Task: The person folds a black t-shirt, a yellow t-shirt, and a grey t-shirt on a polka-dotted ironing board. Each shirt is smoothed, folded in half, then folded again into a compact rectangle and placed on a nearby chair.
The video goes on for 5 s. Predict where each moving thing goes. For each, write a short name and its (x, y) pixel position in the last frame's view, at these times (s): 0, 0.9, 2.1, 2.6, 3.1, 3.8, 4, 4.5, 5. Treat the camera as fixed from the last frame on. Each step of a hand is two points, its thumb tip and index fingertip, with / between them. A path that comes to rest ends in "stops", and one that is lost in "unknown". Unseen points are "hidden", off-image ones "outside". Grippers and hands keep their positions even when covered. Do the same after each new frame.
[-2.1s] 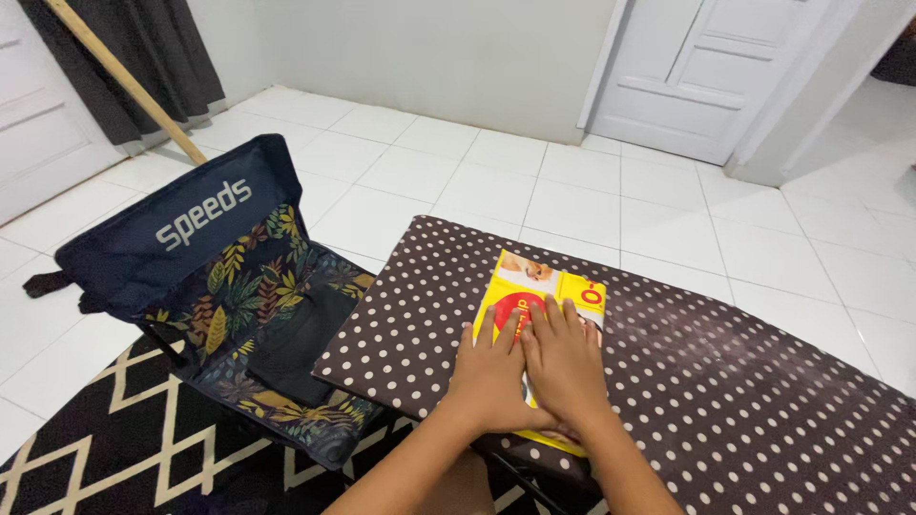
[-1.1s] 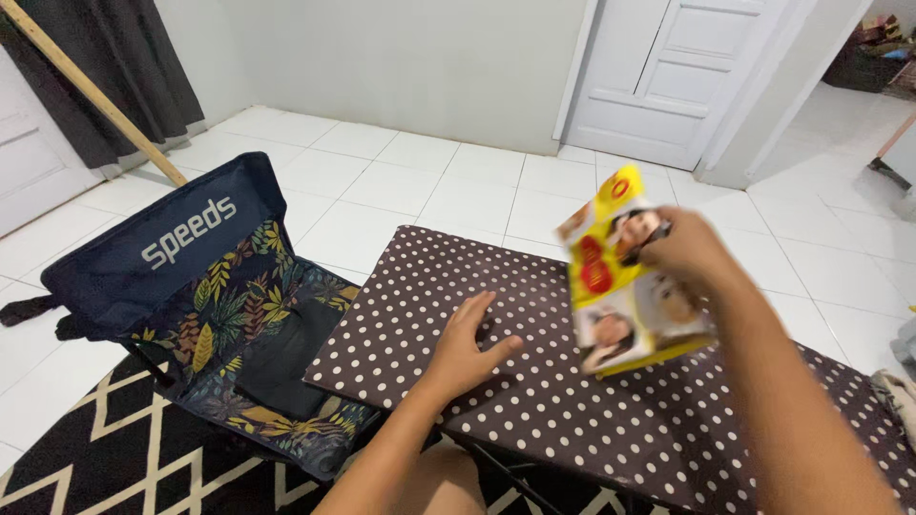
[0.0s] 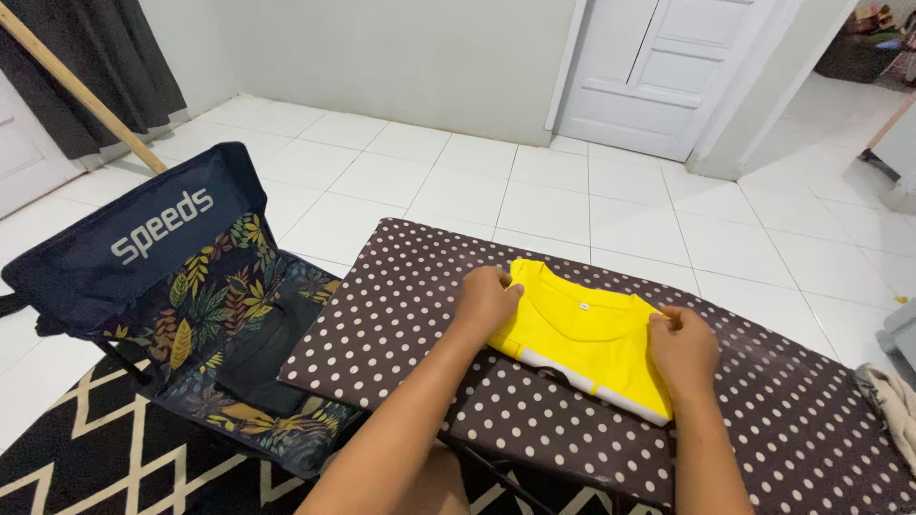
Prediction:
yellow t-shirt: (584, 338) (573, 342) (568, 345) (571, 342) (571, 342) (551, 329) (507, 307) (258, 270) (239, 328)
left hand: (520, 287)/(508, 282) (527, 277)/(515, 263) (500, 303)/(481, 303) (558, 344)/(521, 288) (518, 318)/(494, 272) (493, 283)/(496, 288) (447, 277)/(467, 279) (220, 281)/(243, 264) (247, 363)/(234, 349)
right hand: (655, 318)/(665, 312) (655, 331)/(654, 325) (636, 339)/(654, 341) (588, 345)/(614, 313) (625, 339)/(655, 314) (621, 320)/(614, 316) (585, 311)/(576, 287) (364, 274)/(353, 229) (312, 268)/(301, 237)

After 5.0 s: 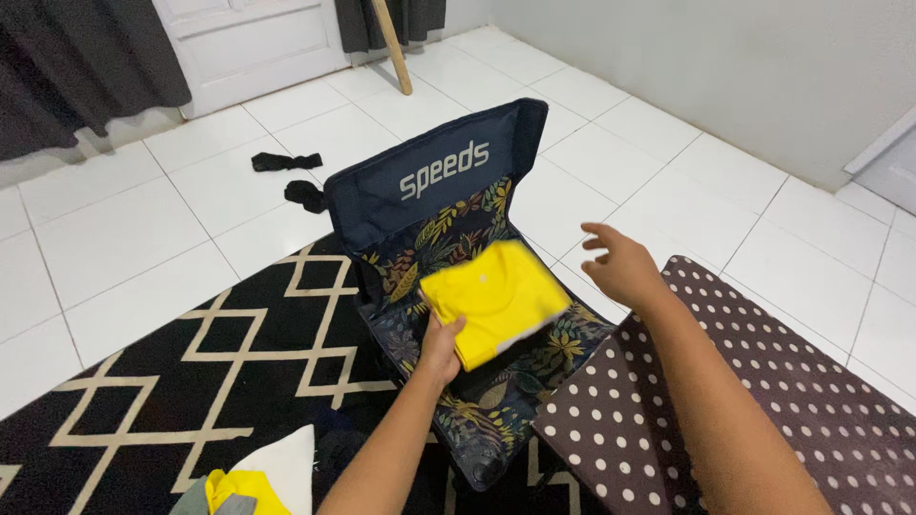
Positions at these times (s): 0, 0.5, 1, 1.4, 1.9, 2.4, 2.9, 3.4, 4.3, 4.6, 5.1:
yellow t-shirt: (494, 300) (485, 302) (480, 323) stops
grey t-shirt with palm print: (236, 506) (236, 506) (236, 506) (236, 506) (236, 506) outside (314, 384) (366, 402) outside outside outside
sage green t-shirt: (192, 501) (192, 501) (192, 501) (192, 501) (192, 501) (192, 501) outside outside outside outside hidden
left hand: (462, 318)/(452, 296) (469, 319)/(456, 300) (455, 345)/(448, 333) (410, 351)/(400, 334) (276, 493)/(277, 466) (239, 494)/(236, 482) (294, 385)/(284, 367) (368, 480)/(310, 400) (599, 291)/(612, 270) outside outside
right hand: (586, 267)/(585, 225) (600, 290)/(590, 256) (597, 293)/(589, 266) (501, 305)/(500, 263) (308, 475)/(287, 435) outside/(288, 470) (289, 445)/(318, 377) (374, 348)/(378, 357) outside outside outside

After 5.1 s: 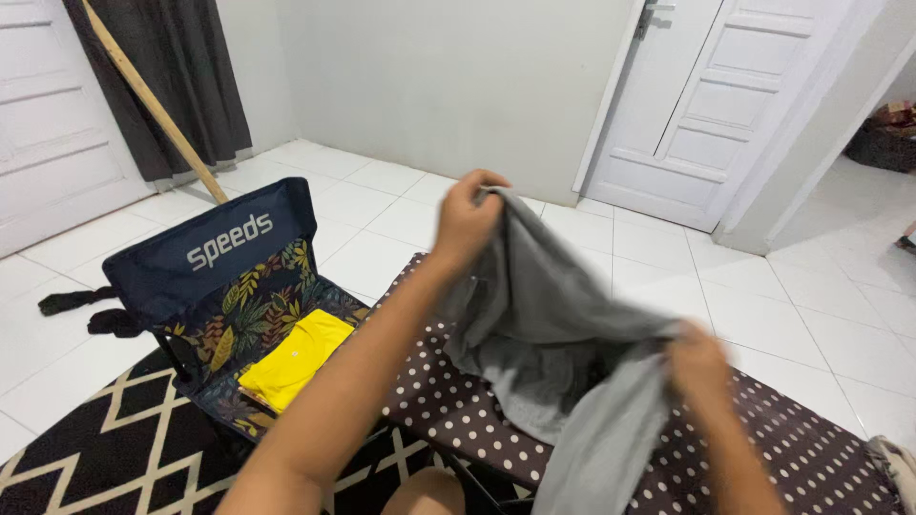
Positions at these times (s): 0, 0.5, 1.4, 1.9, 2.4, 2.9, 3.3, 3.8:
grey t-shirt with palm print: (565, 351) (648, 333) (592, 350) (637, 375) (619, 347) (577, 379) (556, 368) (591, 361)
left hand: (503, 198)/(509, 187) (492, 210)/(508, 180) (503, 289)/(506, 280) (505, 295)/(505, 293) (436, 204)/(459, 208) (479, 319)/(467, 291) (433, 383)/(436, 354) (446, 341)/(457, 339)
right hand: (676, 342)/(662, 334) (787, 303)/(773, 301) (650, 427)/(673, 385) (740, 371)/(736, 371) outside/(891, 287) (718, 371)/(717, 371) (683, 424)/(677, 404) (820, 401)/(781, 378)

